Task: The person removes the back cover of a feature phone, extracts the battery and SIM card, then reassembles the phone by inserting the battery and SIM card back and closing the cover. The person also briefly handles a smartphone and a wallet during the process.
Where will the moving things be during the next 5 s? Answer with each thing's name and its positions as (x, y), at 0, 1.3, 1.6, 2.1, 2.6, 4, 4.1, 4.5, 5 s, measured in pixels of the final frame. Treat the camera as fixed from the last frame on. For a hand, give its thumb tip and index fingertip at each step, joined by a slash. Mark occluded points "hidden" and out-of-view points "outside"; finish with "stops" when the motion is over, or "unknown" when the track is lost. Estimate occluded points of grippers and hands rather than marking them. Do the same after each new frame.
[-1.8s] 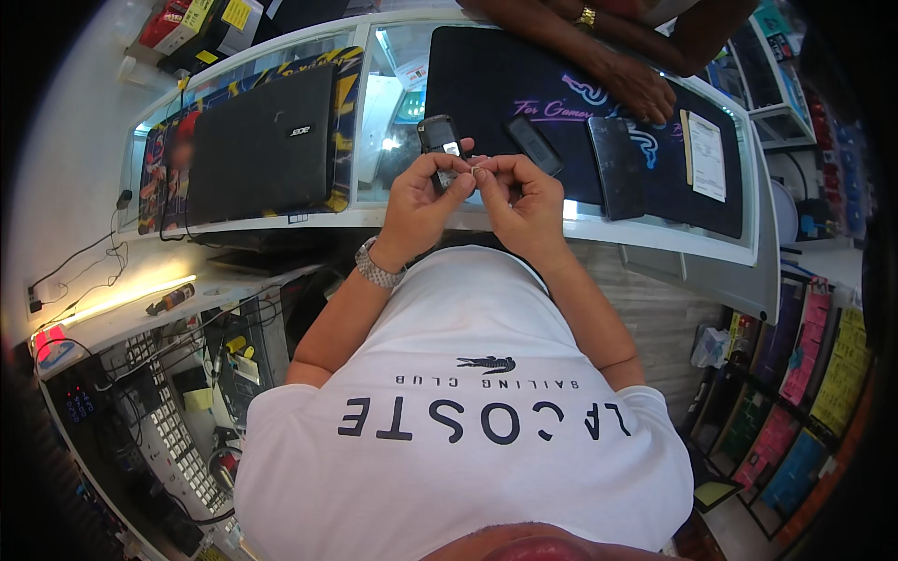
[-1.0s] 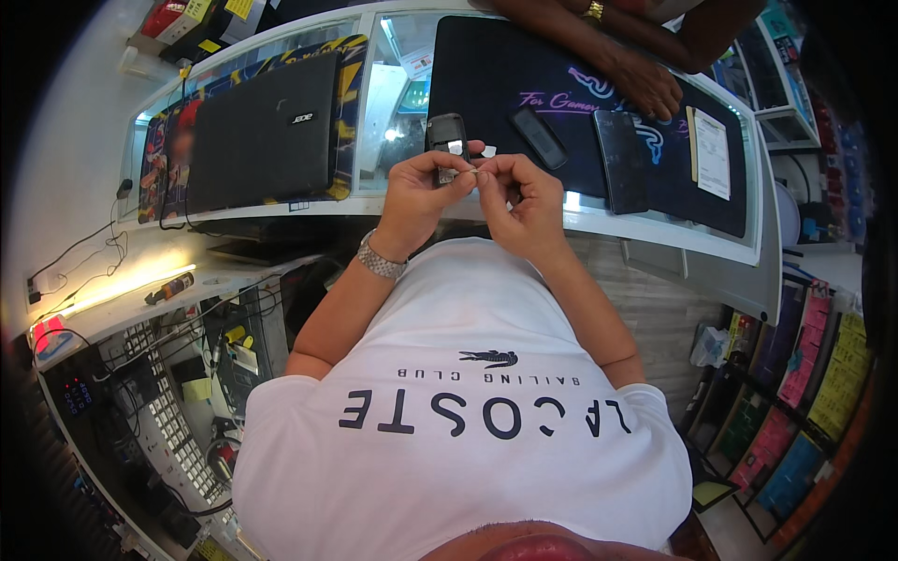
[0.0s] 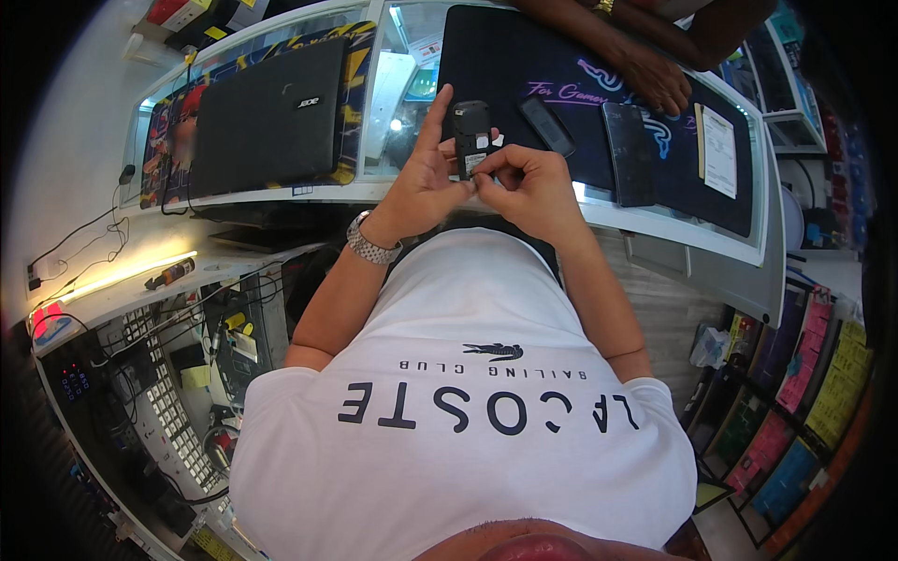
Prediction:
black feature phone: (473, 139) (478, 138) (476, 137) (479, 138) (457, 118) (447, 107) (451, 110) (458, 114) (465, 120)
small SIM card: (473, 175) (470, 173) (475, 169) (484, 162) (478, 153) (447, 110) (452, 111) (466, 120) (466, 139)
left hand: (473, 185)/(448, 88) (467, 184)/(470, 117) (467, 185)/(467, 114) (472, 177)/(472, 111) (472, 159)/(471, 155) (440, 111)/(449, 113) (443, 113)/(451, 114) (454, 124)/(467, 120) (452, 153)/(449, 89)
right hand: (483, 180)/(483, 175) (485, 181)/(483, 174) (492, 176)/(486, 170) (491, 166)/(492, 163) (486, 162)/(486, 159) (497, 130)/(496, 121) (487, 136)/(487, 126) (478, 135)/(478, 127) (478, 150)/(477, 141)

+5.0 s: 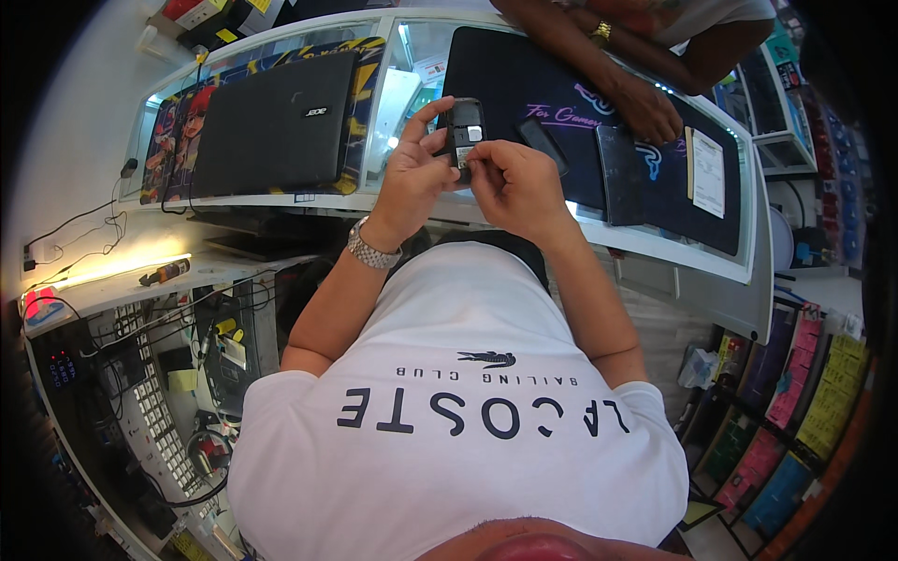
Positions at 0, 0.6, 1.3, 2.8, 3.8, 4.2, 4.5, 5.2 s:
black feature phone: (467, 137) (473, 144) (467, 152) (464, 150) (455, 147) stops
black phone battery with white-edged label: hidden hidden (531, 165) (468, 157) (459, 154) stops
left hand: (453, 168)/(453, 107) (465, 182)/(453, 106) (462, 182)/(449, 111) (464, 180)/(443, 108) (453, 178)/(430, 115) stops
right hand: (478, 166)/(477, 158) (486, 189)/(476, 178) (541, 171)/(525, 129) (494, 189)/(470, 159) (477, 177)/(466, 161) (476, 177)/(464, 164) stops

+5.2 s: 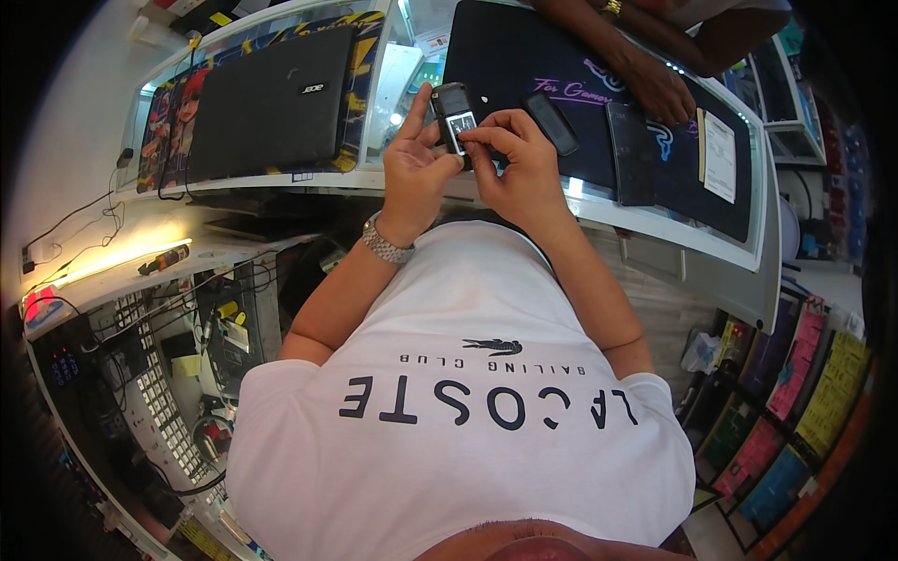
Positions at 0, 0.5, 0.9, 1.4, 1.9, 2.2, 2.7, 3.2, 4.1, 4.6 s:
black feature phone: (456, 122) (431, 111) (462, 149) (449, 152) (447, 148) (446, 150) (446, 155) (445, 159) (448, 144) (454, 143)
black phone battery with white-edged label: (462, 133) (438, 115) (470, 147) (452, 151) (443, 150) (446, 154) (450, 159) (453, 161) hidden hidden
left hand: (458, 155)/(431, 87) (435, 115)/(418, 95) (467, 166)/(454, 118) (461, 166)/(447, 133) (461, 166)/(442, 138) (461, 170)/(445, 143) (455, 177)/(444, 150) (461, 178)/(446, 152) (460, 172)/(443, 148) (455, 160)/(453, 147)
right hand: (475, 149)/(468, 137) (475, 144)/(481, 127) (491, 131)/(494, 123) (475, 146)/(471, 141) (481, 136)/(477, 133) (473, 152)/(471, 141) (478, 155)/(472, 146) (491, 166)/(474, 155) (478, 144)/(476, 134) (479, 137)/(481, 124)

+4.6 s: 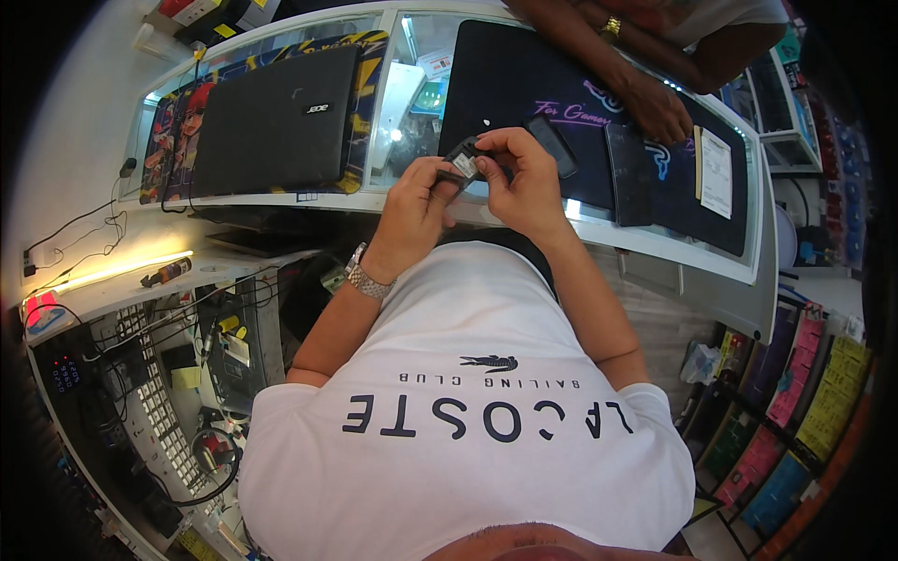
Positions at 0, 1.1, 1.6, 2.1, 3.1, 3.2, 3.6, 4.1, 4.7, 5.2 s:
black feature phone: (457, 167) (450, 184) (454, 187) (454, 191) (457, 188) (457, 189) (460, 190) (458, 183) (456, 178) (451, 177)
left hand: (458, 184)/(456, 171) (449, 175)/(451, 141) (450, 179)/(458, 147) (454, 187)/(458, 149) (454, 183)/(462, 154) (454, 184)/(462, 154) (455, 185)/(464, 156) (460, 188)/(464, 152) (460, 181)/(458, 151) (463, 170)/(456, 165)
right hand: (482, 161)/(484, 149) (477, 164)/(470, 155) (477, 164)/(473, 158) (477, 163)/(473, 158) (482, 168)/(479, 160) (482, 167)/(479, 160) (484, 168)/(480, 135) (480, 170)/(479, 138) (475, 173)/(476, 145) (468, 177)/(470, 148)

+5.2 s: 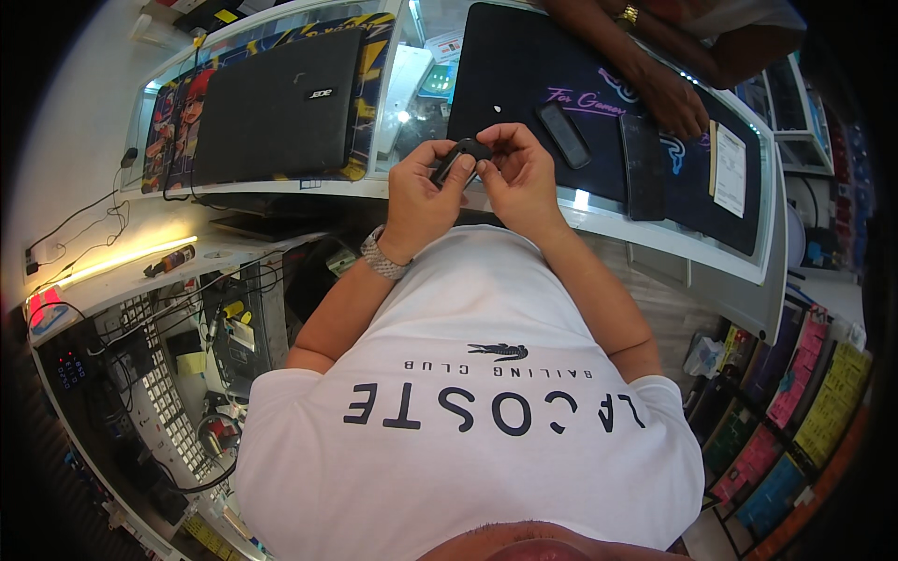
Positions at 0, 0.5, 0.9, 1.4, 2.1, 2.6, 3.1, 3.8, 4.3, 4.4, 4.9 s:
black feature phone: (459, 165) (460, 154) (458, 155) (455, 75) (530, 97) (522, 108) (531, 144) (538, 140) (545, 132) (547, 125) (543, 123)
black phone back cover: (564, 135) (564, 135) (564, 135) (547, 120) (532, 93) (525, 104) (539, 144) (545, 144) (555, 140) hidden hidden
left hand: (471, 159)/(465, 153) (461, 147)/(463, 136) (465, 155)/(455, 128) (449, 76)/(464, 67) (501, 74)/(533, 80) (514, 91)/(539, 108) (542, 147)/(545, 151) (530, 133)/(540, 132) (532, 128)/(553, 122) (542, 147)/(557, 123) (529, 116)/(539, 113)
right hand: (476, 165)/(479, 136) (475, 156)/(476, 127) (482, 155)/(481, 131) (537, 139)/(547, 119) (542, 113)/(560, 71) (522, 131)/(556, 79) (556, 127)/(555, 122) (561, 133)/(563, 128) (574, 133)/(585, 115) (572, 131)/(588, 106) (549, 144)/(556, 114)

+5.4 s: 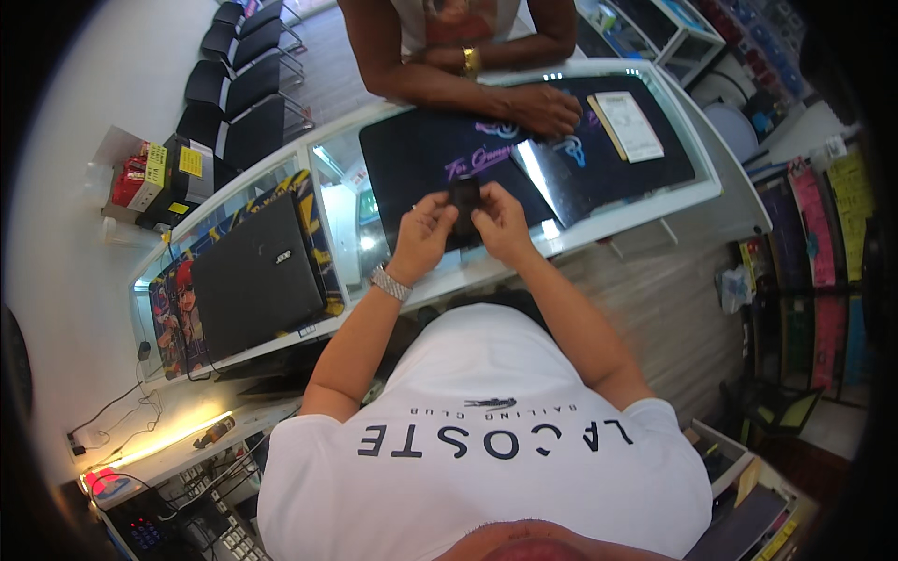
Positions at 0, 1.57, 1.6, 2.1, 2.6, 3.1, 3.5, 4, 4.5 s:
black feature phone: (464, 206) (460, 206) (460, 206) (464, 208) (466, 206) (467, 207) (466, 207) (462, 197) (442, 199)
left hand: (455, 212)/(457, 199) (451, 211)/(454, 187) (451, 211)/(454, 187) (454, 212)/(453, 190) (455, 212)/(456, 188) (455, 212)/(458, 190) (452, 210)/(454, 189) (446, 201)/(451, 183) (437, 191)/(440, 175)
right hand: (475, 213)/(471, 202) (470, 211)/(468, 202) (470, 211)/(468, 202) (473, 212)/(471, 201) (476, 212)/(472, 200) (476, 211)/(472, 200) (475, 210)/(471, 201) (471, 207)/(467, 190) (510, 190)/(521, 173)

